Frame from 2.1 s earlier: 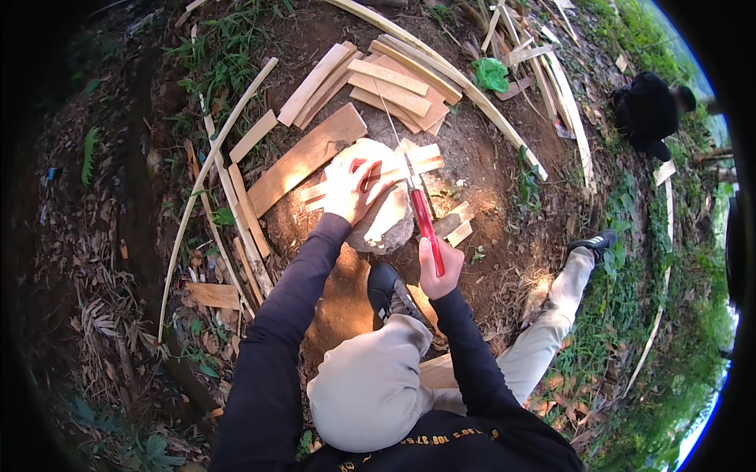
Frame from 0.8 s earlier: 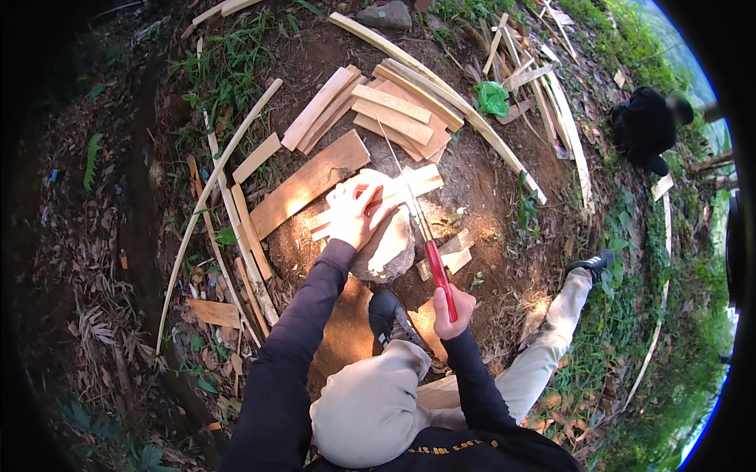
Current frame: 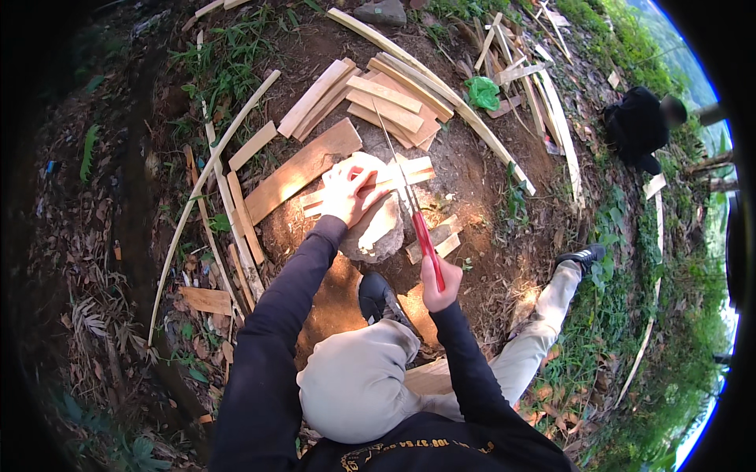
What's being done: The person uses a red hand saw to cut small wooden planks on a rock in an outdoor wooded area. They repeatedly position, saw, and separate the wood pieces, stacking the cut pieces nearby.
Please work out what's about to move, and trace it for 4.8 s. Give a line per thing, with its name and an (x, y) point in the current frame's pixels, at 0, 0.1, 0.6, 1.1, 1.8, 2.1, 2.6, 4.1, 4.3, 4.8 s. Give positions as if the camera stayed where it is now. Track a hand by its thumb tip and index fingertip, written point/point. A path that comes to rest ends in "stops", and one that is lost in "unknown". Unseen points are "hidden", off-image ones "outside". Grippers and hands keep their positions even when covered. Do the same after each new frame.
red-handled hand saw: (415, 208) (422, 227) (409, 188) (414, 204) (406, 189) (415, 201) (417, 210) (411, 201) (426, 231) (405, 199)
right hand: (426, 263)/(423, 271) (430, 273)/(424, 276) (418, 242)/(415, 253) (420, 252)/(417, 256) (417, 243)/(415, 253) (423, 246)/(422, 263) (430, 261)/(425, 270) (422, 250)/(422, 264) (433, 279)/(427, 282) (415, 260)/(417, 271)

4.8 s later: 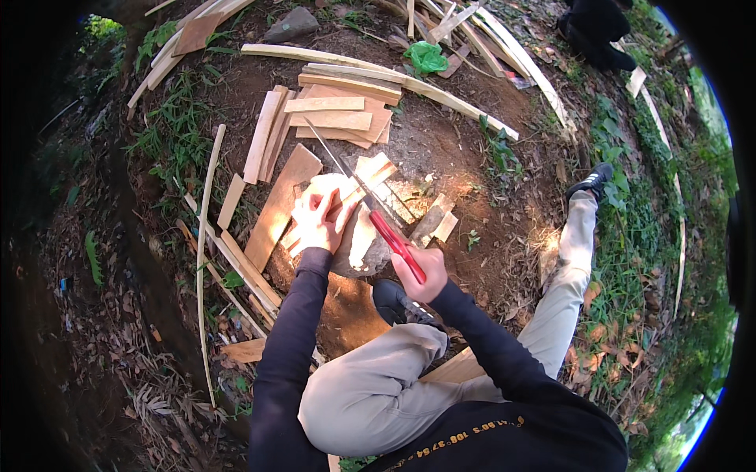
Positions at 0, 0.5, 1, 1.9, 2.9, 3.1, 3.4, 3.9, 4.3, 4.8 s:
red-handled hand saw: (370, 208) (399, 238) (386, 211) (395, 225) (376, 191) (397, 230) (412, 244) (370, 190) (368, 188) (413, 241)
right hand: (402, 264)/(409, 273) (429, 283)/(425, 284) (412, 259)/(416, 269) (425, 268)/(426, 278) (409, 243)/(419, 259) (421, 269)/(428, 283) (435, 282)/(433, 288) (402, 238)/(410, 254) (403, 237)/(414, 254) (432, 279)/(436, 292)

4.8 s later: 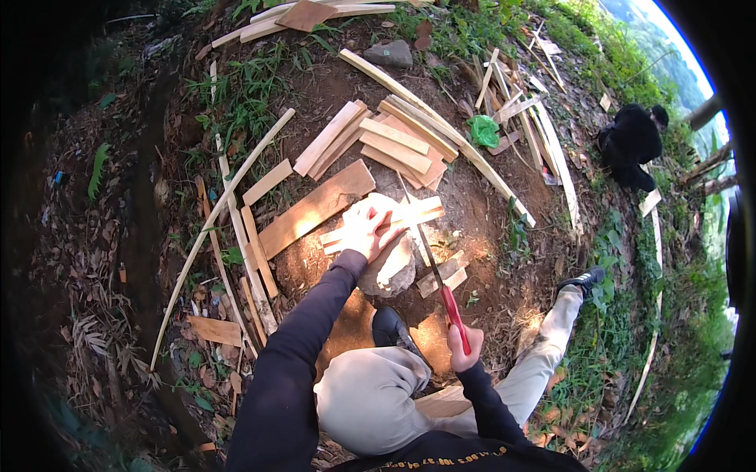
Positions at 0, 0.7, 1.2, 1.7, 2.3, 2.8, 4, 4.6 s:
red-handled hand saw: (439, 277) (423, 227) (430, 251) (444, 290) (423, 235) (431, 257) (425, 239) (429, 253)
right hand: (447, 314)/(443, 326) (434, 273)/(434, 291) (440, 301)/(439, 315) (451, 325)/(450, 337) (425, 293)/(439, 304) (436, 308)/(442, 320) (435, 299)/(441, 307) (440, 310)/(445, 320)

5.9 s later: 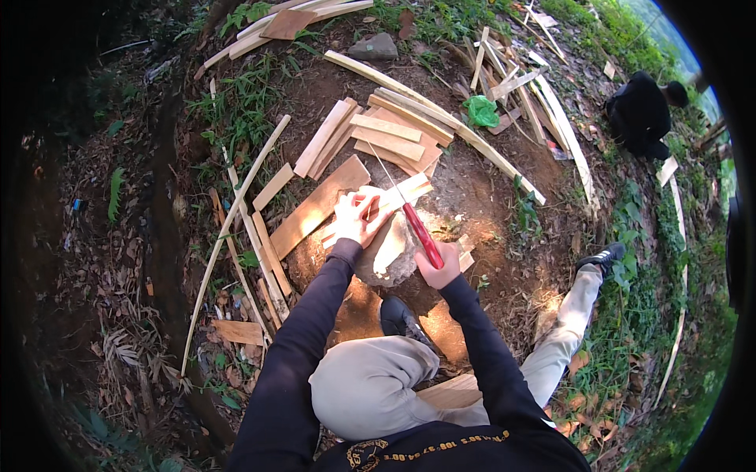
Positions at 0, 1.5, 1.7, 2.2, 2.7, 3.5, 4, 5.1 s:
red-handled hand saw: (405, 204) (417, 212) (415, 221) (418, 211) (413, 218) (424, 235) (411, 206) (413, 211)
left hand: (391, 215)/(380, 197) (399, 223)/(388, 204) (398, 225)/(388, 206) (391, 213)/(378, 197) (389, 215)/(376, 196) (392, 201)/(384, 195) (391, 199)/(384, 196) (393, 193)/(382, 201)
right hand: (422, 258)/(432, 266) (424, 268)/(434, 278) (420, 272)/(430, 281) (428, 264)/(437, 273) (428, 273)/(433, 277) (430, 288)/(438, 297) (420, 259)/(428, 269) (414, 266)/(423, 273)

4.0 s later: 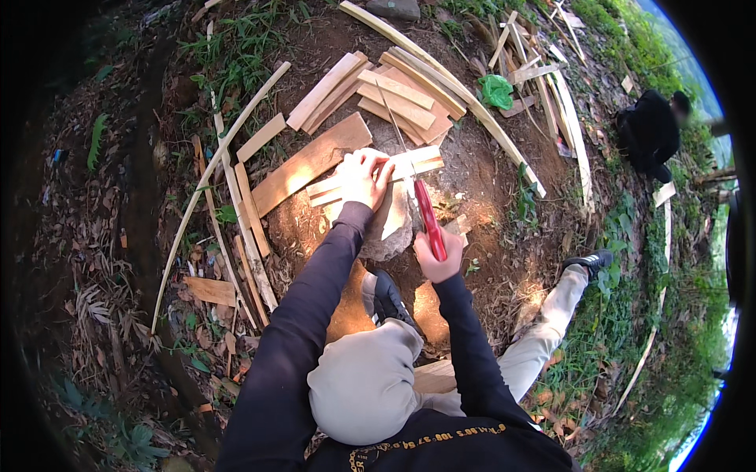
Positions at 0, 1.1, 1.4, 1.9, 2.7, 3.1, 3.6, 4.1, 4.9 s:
red-handled hand saw: (417, 178) (418, 183) (420, 198) (418, 195) (415, 196) (413, 170) (428, 216) (426, 205) (421, 189)
narrow pale wooden strips: (378, 176) (380, 184) (380, 185) (380, 187) (380, 193) (381, 186) stops
left hand: (393, 167)/(386, 162) (396, 160)/(383, 167) (391, 160)/(383, 161) (392, 160)/(382, 159) (392, 158)/(381, 170) (389, 152)/(381, 158) (387, 154)/(378, 162) (385, 153)/(377, 159) (391, 157)/(381, 163)
right hand: (419, 237)/(426, 249) (411, 244)/(420, 252) (415, 260)/(425, 268) (414, 256)/(421, 267) (414, 255)/(419, 265) (415, 232)/(422, 246) (437, 279)/(441, 285) (437, 265)/(442, 273) (421, 251)/(427, 258)

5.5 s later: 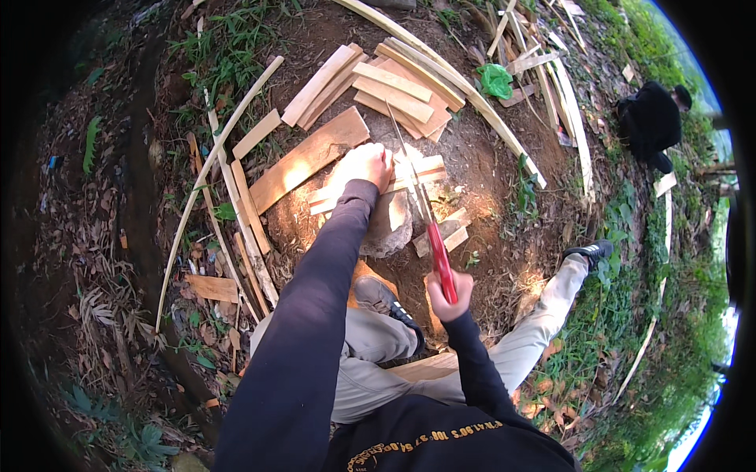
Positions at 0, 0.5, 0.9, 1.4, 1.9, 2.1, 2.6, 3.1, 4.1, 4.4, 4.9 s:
red-handled hand saw: (429, 218) (443, 238) (473, 245) (497, 253) (428, 235) (430, 232) (437, 222) (422, 199) (427, 238) (440, 253) (441, 230)
narrow pale wooden strips: (380, 184) (362, 186) (363, 185) (363, 185) (353, 183) (358, 174) (355, 168) (353, 168) (370, 167) (366, 165) (372, 170)
left hand: (391, 152)/(380, 157) (398, 155)/(388, 163) (393, 147)/(382, 157) (388, 183)/(381, 168) (372, 181)/(371, 170) (368, 171)/(370, 163) (385, 166)/(384, 160) (385, 165)/(386, 160) (385, 164)/(385, 154) (382, 162)/(382, 150) (380, 174)/(386, 163)
right hand: (431, 277)/(434, 283) (439, 293)/(440, 298) (461, 298)/(464, 302) (476, 304)/(478, 306) (427, 293)/(431, 305) (426, 289)/(430, 301) (435, 283)/(435, 291) (424, 259)/(426, 267) (424, 299)/(426, 304) (439, 309)/(442, 314) (440, 288)/(443, 298)

